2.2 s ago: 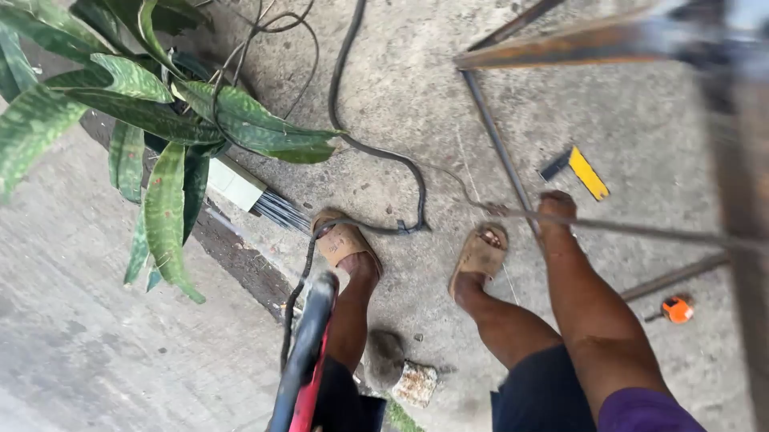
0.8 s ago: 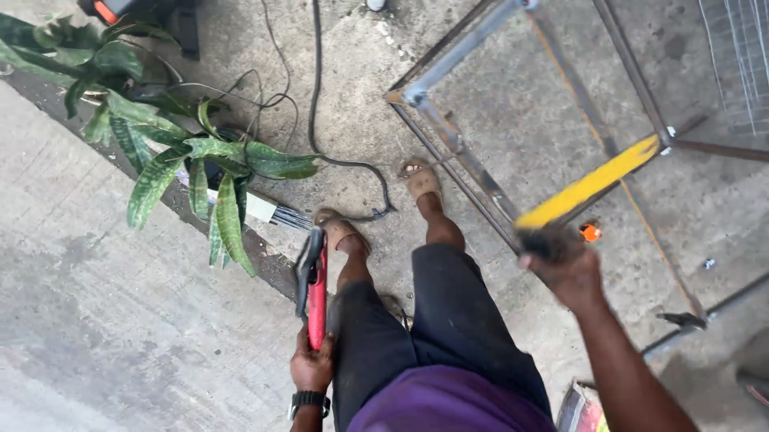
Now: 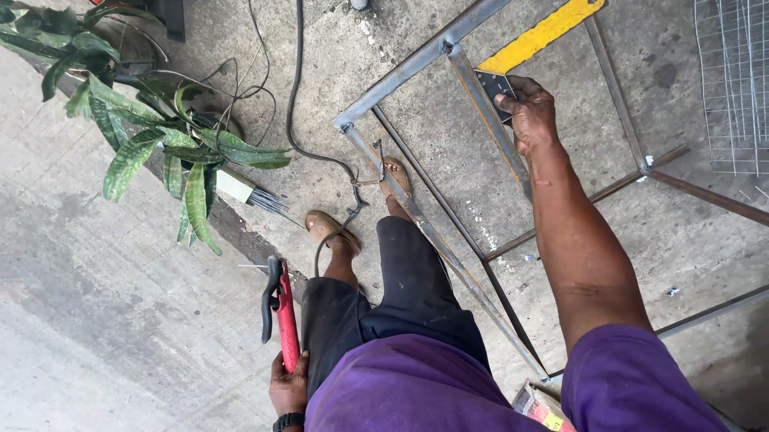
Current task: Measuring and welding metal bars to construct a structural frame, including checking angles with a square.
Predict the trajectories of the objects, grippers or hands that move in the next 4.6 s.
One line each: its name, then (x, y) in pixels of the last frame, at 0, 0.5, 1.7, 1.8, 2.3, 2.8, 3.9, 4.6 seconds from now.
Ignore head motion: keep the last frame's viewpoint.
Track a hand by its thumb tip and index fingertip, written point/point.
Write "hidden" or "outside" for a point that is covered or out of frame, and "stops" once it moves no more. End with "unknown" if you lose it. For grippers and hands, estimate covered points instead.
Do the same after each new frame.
yellow try square with black handle: (523, 50) (501, 36) (498, 26) (498, 26) (543, 48) (465, 284) (520, 430) (583, 431)
red and black welding electrode holder: (282, 312) (296, 314) (304, 309) (305, 310) (296, 301) (286, 290) (307, 345) (380, 362)
left hand: (305, 352)/(288, 350) (317, 353)/(300, 353) (324, 351)/(307, 349) (324, 351)/(307, 348) (315, 344)/(297, 340) (286, 329)/(274, 315) (299, 371)/(288, 353) (380, 382)/(369, 365)
right hand: (494, 100)/(503, 77) (482, 81)/(489, 58) (480, 76)/(485, 53) (480, 75)/(485, 52) (499, 100)/(508, 76) (456, 319)/(460, 302) outside/(512, 431) outside

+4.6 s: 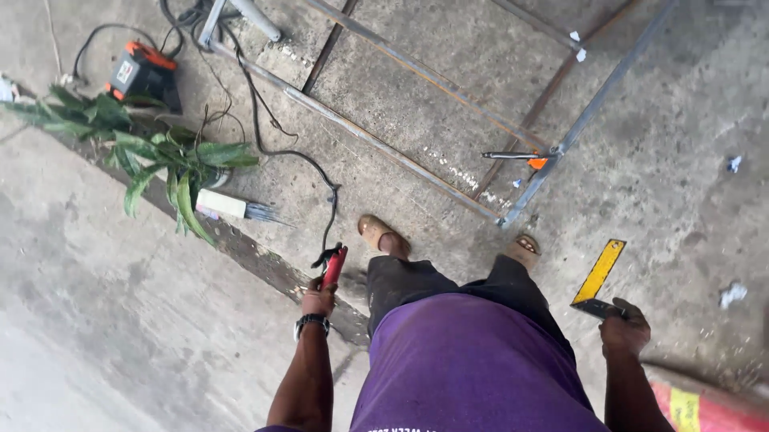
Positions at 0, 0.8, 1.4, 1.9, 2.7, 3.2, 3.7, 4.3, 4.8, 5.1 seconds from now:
yellow try square with black handle: (595, 281) (753, 272) (649, 216) (609, 156) (625, 133) (630, 128) (625, 132) (741, 148) (758, 107) (614, 70)
red and black welding electrode holder: (333, 266) (517, 298) (555, 277) (573, 266) (509, 277) (501, 258) (509, 253) stops
left hand: (334, 283)/(326, 277) (510, 322)/(494, 308) (545, 306)/(542, 292) (556, 292)/(557, 281) (514, 310)/(501, 305) (515, 276)/(505, 273) (536, 276)/(513, 270) (655, 336)/(635, 337) (748, 301)/(697, 297) (696, 285)/(656, 283)
right hand: (614, 307)/(613, 299) outside (684, 222)/(677, 216) (641, 165)/(641, 160) (660, 145)/(655, 139) (659, 140)/(657, 135) (659, 143)/(656, 138) outside (756, 160)/(731, 147) (651, 100)/(623, 92)

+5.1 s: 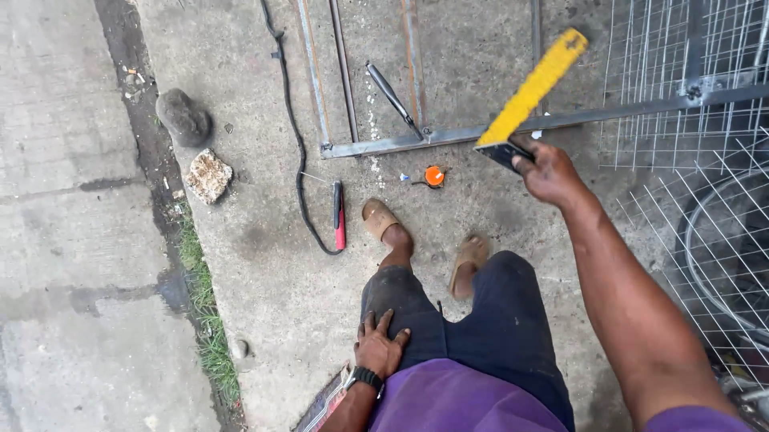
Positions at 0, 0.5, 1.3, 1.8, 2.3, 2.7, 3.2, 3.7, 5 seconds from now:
yellow try square with black handle: (520, 108) (450, 87) (434, 91) (436, 91) (436, 91) (437, 91) (434, 91) (570, 221) (644, 418)
left hand: (408, 329)/(390, 309) (431, 314)/(413, 302) (429, 301)/(413, 291) (426, 298)/(412, 288) (425, 299)/(410, 288) (425, 298)/(410, 287) (425, 296)/(410, 286) (381, 281)/(374, 277) (437, 340)/(425, 327)
right hand: (516, 159)/(509, 137) (476, 116)/(463, 109) (464, 120)/(447, 113) (464, 120)/(449, 112) (465, 119)/(449, 112) (463, 118)/(451, 113) (464, 118)/(450, 113) (566, 261)/(564, 245) outside/(633, 424)

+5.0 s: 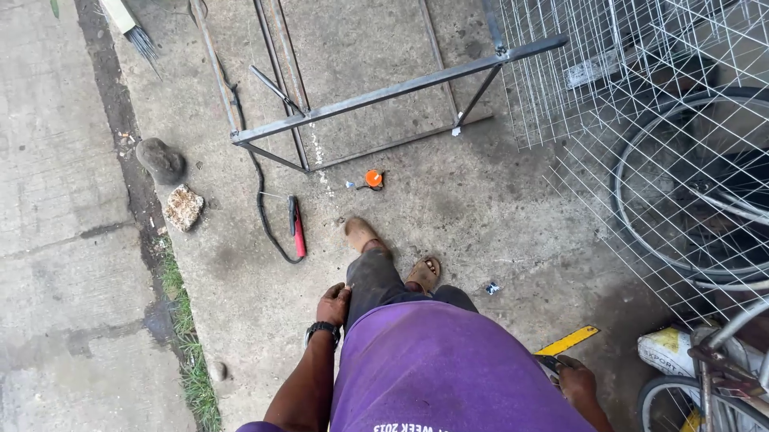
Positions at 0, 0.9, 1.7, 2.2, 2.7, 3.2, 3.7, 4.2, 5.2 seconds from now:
yellow try square with black handle: (561, 346) (535, 304) (523, 271) (512, 281) (509, 278) (509, 283) (509, 281) (500, 272) (403, 301)
left hand: (349, 287)/(346, 284) (327, 269)/(324, 269) (346, 308)/(345, 302) (350, 327)/(347, 320) (311, 292)/(306, 290) (330, 264)/(327, 259) (314, 281)/(310, 277) (328, 315)/(322, 312) (205, 350)/(207, 345)
right hand: (558, 362)/(555, 355) (538, 324)/(538, 320) (538, 289)/(538, 283) (527, 301)/(526, 294) (522, 296)/(522, 290) (518, 304)/(519, 298) (520, 299)/(520, 292) (514, 288)/(516, 282) (411, 315)/(412, 310)

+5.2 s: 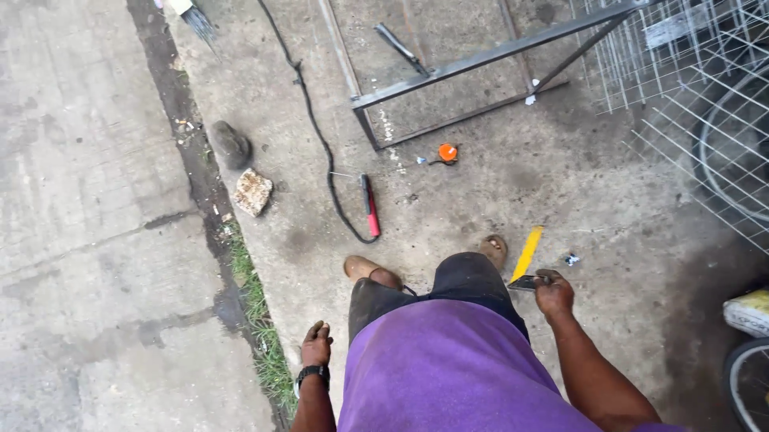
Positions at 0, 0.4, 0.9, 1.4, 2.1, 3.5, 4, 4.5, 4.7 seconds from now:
yellow try square with black handle: (524, 262) (444, 246) (417, 221) (305, 148) outside (351, 98) (366, 92) (364, 80) (365, 76)
left hand: (327, 319)/(324, 315) (268, 313)/(265, 309) (243, 304)/(245, 302) (151, 235)/(156, 236) (69, 22)/(78, 29) outside outside stops
right hand: (535, 276)/(534, 270) (465, 261)/(462, 255) (430, 227)/(430, 222) (329, 177)/(327, 174) outside (321, 112)/(325, 118) (330, 107)/(337, 115) (337, 97)/(337, 95) (338, 89)/(340, 88)

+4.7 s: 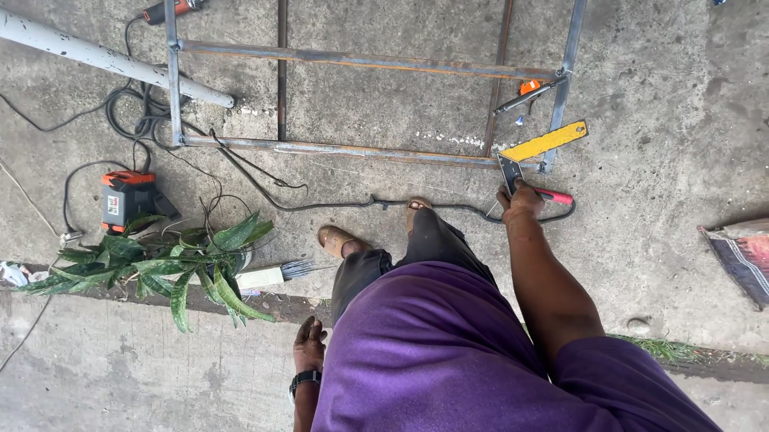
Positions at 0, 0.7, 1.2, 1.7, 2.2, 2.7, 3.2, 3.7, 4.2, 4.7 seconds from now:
left hand: (318, 320)/(315, 314) (326, 320)/(323, 315) (321, 322)/(321, 316) (226, 328)/(229, 325) (244, 347)/(252, 344) (142, 274)/(149, 273) (23, 243)/(37, 246) outside outside outside
right hand: (517, 179)/(514, 176) (516, 177)/(512, 175) (458, 251)/(464, 259) (323, 210)/(337, 201) (253, 211)/(246, 205) (115, 160)/(118, 157) outside outside outside outside

